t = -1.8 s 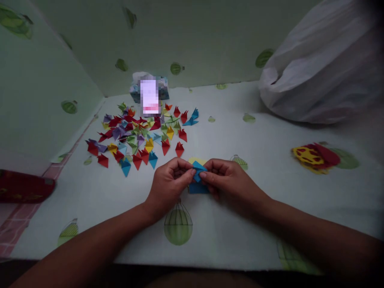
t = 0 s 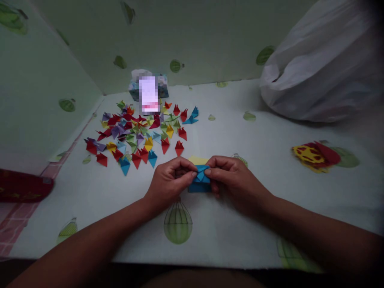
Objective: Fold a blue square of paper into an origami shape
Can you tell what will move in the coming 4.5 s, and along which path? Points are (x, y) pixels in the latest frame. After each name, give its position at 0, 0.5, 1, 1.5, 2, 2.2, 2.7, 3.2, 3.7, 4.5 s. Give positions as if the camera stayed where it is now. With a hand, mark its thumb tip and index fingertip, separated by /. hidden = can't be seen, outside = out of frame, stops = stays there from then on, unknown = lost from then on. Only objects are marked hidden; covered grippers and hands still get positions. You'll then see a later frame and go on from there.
left hand: (197, 174)/(196, 172) (200, 175)/(198, 169) (195, 176)/(199, 175) (199, 173)/(197, 176) (201, 174)/(197, 173) (202, 176)/(196, 172) (198, 172)/(195, 171) (198, 172)/(195, 174) (196, 171)/(194, 173) (199, 173)/(192, 161)

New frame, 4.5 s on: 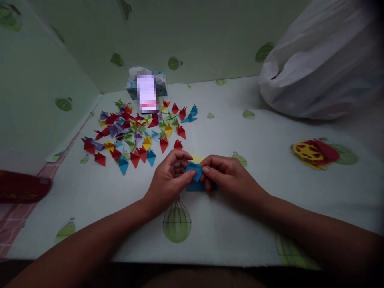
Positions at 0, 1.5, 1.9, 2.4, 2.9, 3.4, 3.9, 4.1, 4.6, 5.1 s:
left hand: (197, 171)/(191, 160) (195, 176)/(195, 176) (191, 163)/(192, 161) (199, 169)/(193, 172) (196, 168)/(193, 162) (196, 170)/(194, 166) (196, 170)/(193, 167) (198, 173)/(196, 168) (197, 174)/(197, 172) (197, 169)/(194, 163)
right hand: (200, 169)/(201, 176) (198, 169)/(203, 180) (200, 169)/(207, 178) (200, 169)/(207, 180) (200, 168)/(205, 178) (201, 170)/(207, 180) (202, 174)/(211, 183) stops

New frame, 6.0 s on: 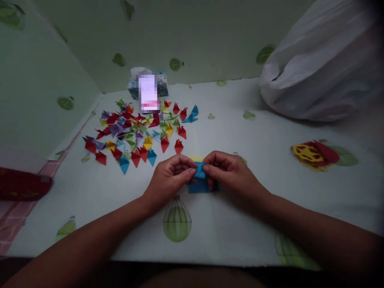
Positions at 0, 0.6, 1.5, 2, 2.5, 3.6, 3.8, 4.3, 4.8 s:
folded blue origami paper: (199, 170) (197, 173) (198, 178) (198, 178) (197, 178) (198, 180) (200, 182) (197, 177) (198, 176)
left hand: (200, 170)/(195, 168) (200, 171)/(192, 172) (199, 174)/(196, 171) (198, 174)/(196, 173) (198, 172)/(194, 177) (201, 170)/(197, 178) (203, 174)/(196, 178) (198, 166)/(194, 175) (198, 167)/(195, 174)
right hand: (200, 167)/(204, 170) (198, 172)/(203, 176) (196, 174)/(205, 184) (197, 174)/(205, 183) (195, 175)/(204, 183) (196, 182)/(204, 183) (196, 182)/(205, 185) (196, 181)/(200, 187) (197, 173)/(203, 184)

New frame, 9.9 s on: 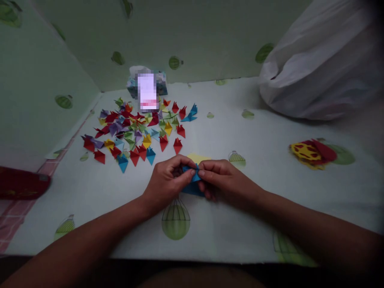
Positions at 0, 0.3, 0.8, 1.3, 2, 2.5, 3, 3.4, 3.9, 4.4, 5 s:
left hand: (195, 171)/(195, 169) (197, 173)/(196, 170) (198, 174)/(195, 171) (195, 175)/(195, 174) (196, 175)/(196, 174) (196, 167)/(195, 170) (197, 168)/(193, 170) (194, 162)/(191, 173) (194, 163)/(192, 172) (195, 165)/(194, 171) (195, 165)/(191, 171)
right hand: (194, 173)/(203, 185) (194, 174)/(200, 175) (194, 174)/(202, 175) (196, 175)/(201, 175) (194, 174)/(200, 176) (194, 173)/(204, 175) (195, 173)/(204, 176) (198, 171)/(205, 173) (199, 170)/(204, 172) (201, 171)/(206, 177) (196, 170)/(203, 173)

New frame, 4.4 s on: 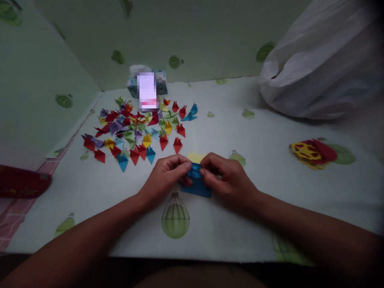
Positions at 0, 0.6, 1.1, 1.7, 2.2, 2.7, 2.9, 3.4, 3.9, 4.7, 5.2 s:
left hand: (195, 164)/(194, 170) (195, 164)/(191, 170) (195, 162)/(194, 169) (199, 167)/(194, 173) (200, 168)/(193, 174) (199, 168)/(192, 173) (199, 168)/(191, 174) (198, 170)/(190, 174) stops
right hand: (201, 170)/(206, 176) (196, 169)/(202, 172) stops

